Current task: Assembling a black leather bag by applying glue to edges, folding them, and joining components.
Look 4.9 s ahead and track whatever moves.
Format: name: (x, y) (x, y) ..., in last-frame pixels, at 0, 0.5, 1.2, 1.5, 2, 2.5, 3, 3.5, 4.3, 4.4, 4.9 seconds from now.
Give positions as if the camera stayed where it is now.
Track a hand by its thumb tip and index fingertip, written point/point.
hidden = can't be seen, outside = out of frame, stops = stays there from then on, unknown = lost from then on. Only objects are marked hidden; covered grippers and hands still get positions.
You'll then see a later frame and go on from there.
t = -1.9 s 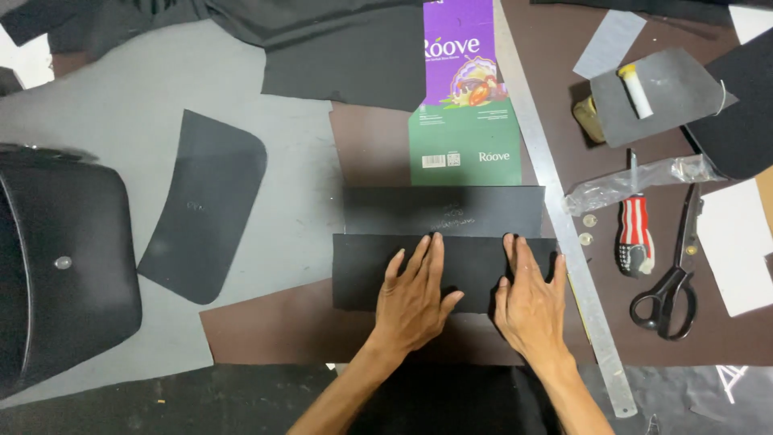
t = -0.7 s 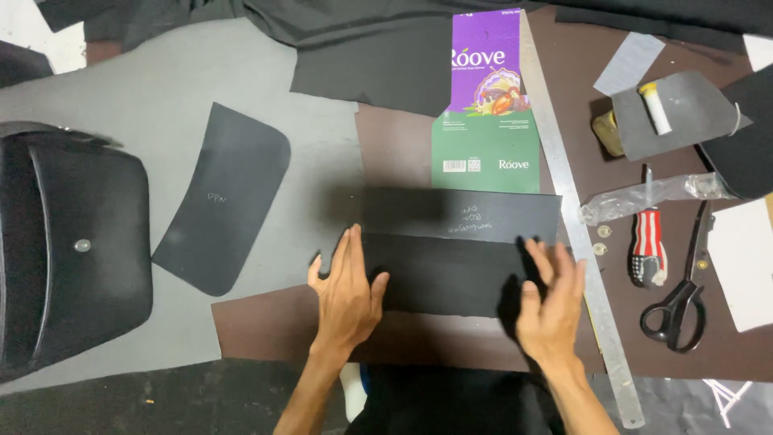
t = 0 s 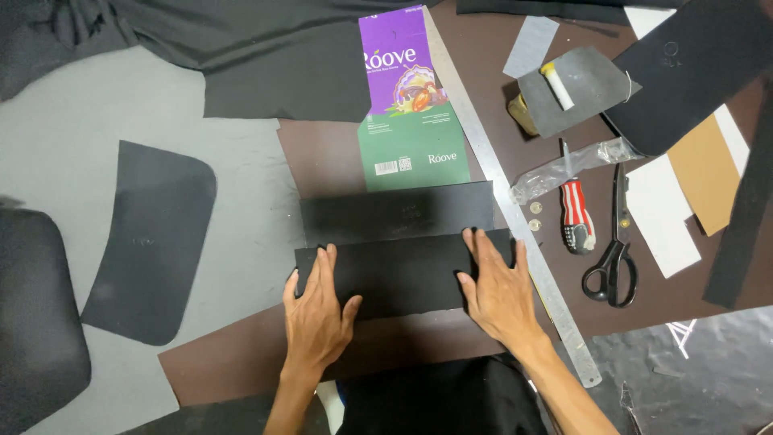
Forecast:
black rectangular leather panel with attached fabric lining: (403, 248) (402, 248) (409, 257) (425, 271) (284, 279) (377, 322) (356, 359) outside (389, 320) (386, 317) (386, 307)
left hand: (360, 295)/(325, 252) (333, 284)/(306, 247) (401, 221)/(381, 198) (393, 243)/(390, 229) (265, 349)/(239, 306) (375, 363)/(358, 337) (350, 385)/(340, 349) outside/(358, 426) (403, 331)/(420, 298) (409, 347)/(429, 313) (425, 346)/(440, 306)
right hand: (460, 274)/(477, 232) (494, 264)/(510, 228) (618, 336)/(602, 362) (602, 339)/(590, 348) (506, 352)/(497, 367) (440, 373)/(438, 365) outside/(448, 415) outside/(561, 400) (486, 358)/(497, 324) (469, 355)/(473, 322) (447, 339)/(444, 308)

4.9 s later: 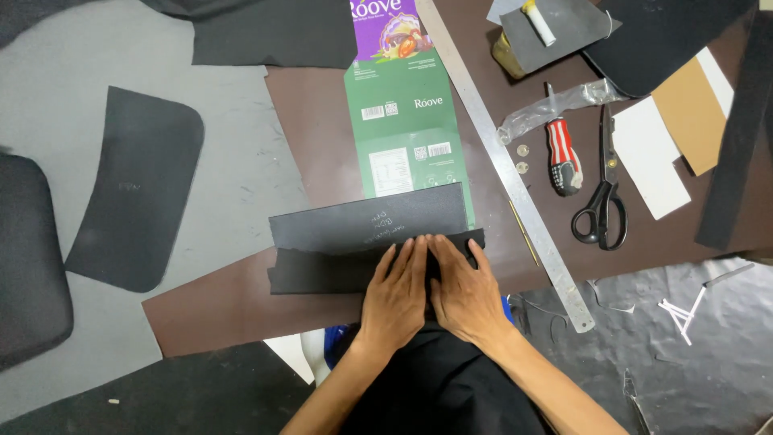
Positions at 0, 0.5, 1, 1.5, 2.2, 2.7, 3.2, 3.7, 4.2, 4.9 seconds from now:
black rectangular leather panel with attached fabric lining: (372, 244) (372, 245) (373, 245) (372, 247) (373, 246) (370, 252) (371, 252) (372, 257) (368, 260) (371, 264)
left hand: (413, 285)/(426, 238) (424, 288)/(432, 240) (416, 297)/(426, 240) (418, 295)/(428, 239) (414, 293)/(422, 240) (427, 286)/(423, 241) (393, 291)/(387, 249) (374, 303)/(373, 259) (382, 301)/(377, 262) (339, 301)/(322, 261)
right hand: (434, 277)/(431, 243) (446, 279)/(441, 243) (474, 272)/(478, 231) (463, 275)/(464, 233) (465, 275)/(462, 236) (444, 277)/(442, 240) (429, 280)/(424, 239) (419, 282)/(409, 243) (412, 287)/(403, 248) (375, 293)/(358, 256)

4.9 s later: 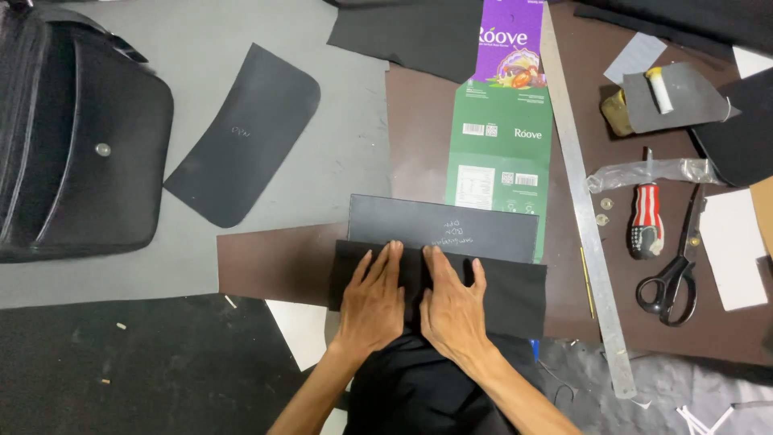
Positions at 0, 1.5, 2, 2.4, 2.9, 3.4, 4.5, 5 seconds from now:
black rectangular leather panel with attached fabric lining: (441, 261) (442, 257) (442, 258) (447, 261) (450, 272) (449, 239) hidden (411, 233)
left hand: (399, 287)/(397, 245) (374, 282)/(356, 239) (346, 246)/(345, 231) (399, 224)/(395, 186) (399, 234)/(392, 227) (340, 226)/(360, 225) (327, 239)/(318, 201) (346, 244)/(334, 207)
right hand: (434, 289)/(433, 249) (528, 295)/(539, 264) (547, 297)/(562, 268) (571, 292)/(585, 270) (574, 293)/(574, 280) (628, 302)/(639, 270) unknown

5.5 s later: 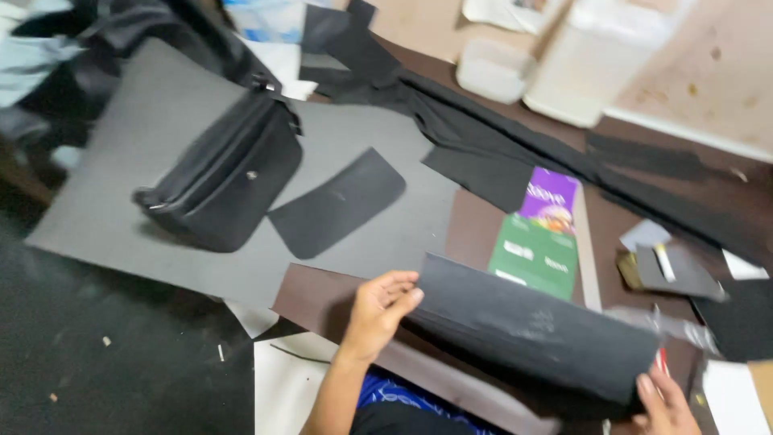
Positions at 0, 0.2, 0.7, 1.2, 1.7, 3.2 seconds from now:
black rectangular leather panel with attached fabric lining: (531, 332) (521, 342) (503, 337) (487, 384) (512, 385) (348, 198)
left hand: (420, 296)/(419, 278) (420, 299)/(418, 284) (410, 294)/(407, 264) (499, 342)/(498, 324) (480, 353)/(486, 343) (365, 233)/(353, 230)
right hand: (643, 387)/(650, 374) (632, 397)/(644, 383) (613, 399)/(614, 385) (600, 413)/(601, 403) (606, 406)/(611, 395) (546, 379)/(542, 374)

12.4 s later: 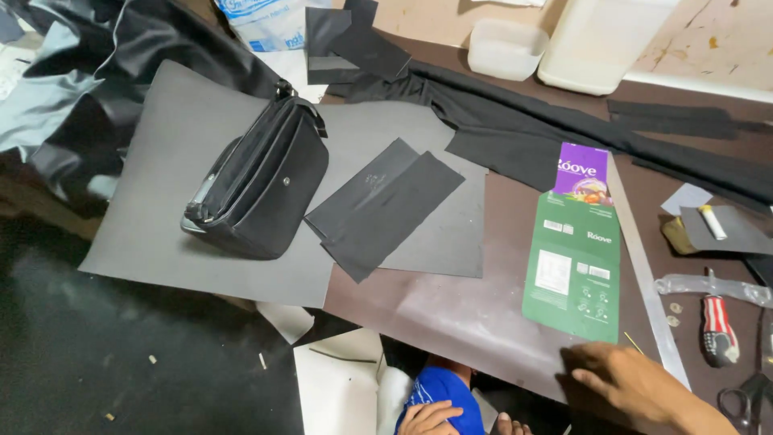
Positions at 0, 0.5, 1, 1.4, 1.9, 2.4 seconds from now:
black rectangular leather panel with attached fabric lining: (384, 208) (384, 208) (384, 208) (384, 208) (384, 208) (400, 208)

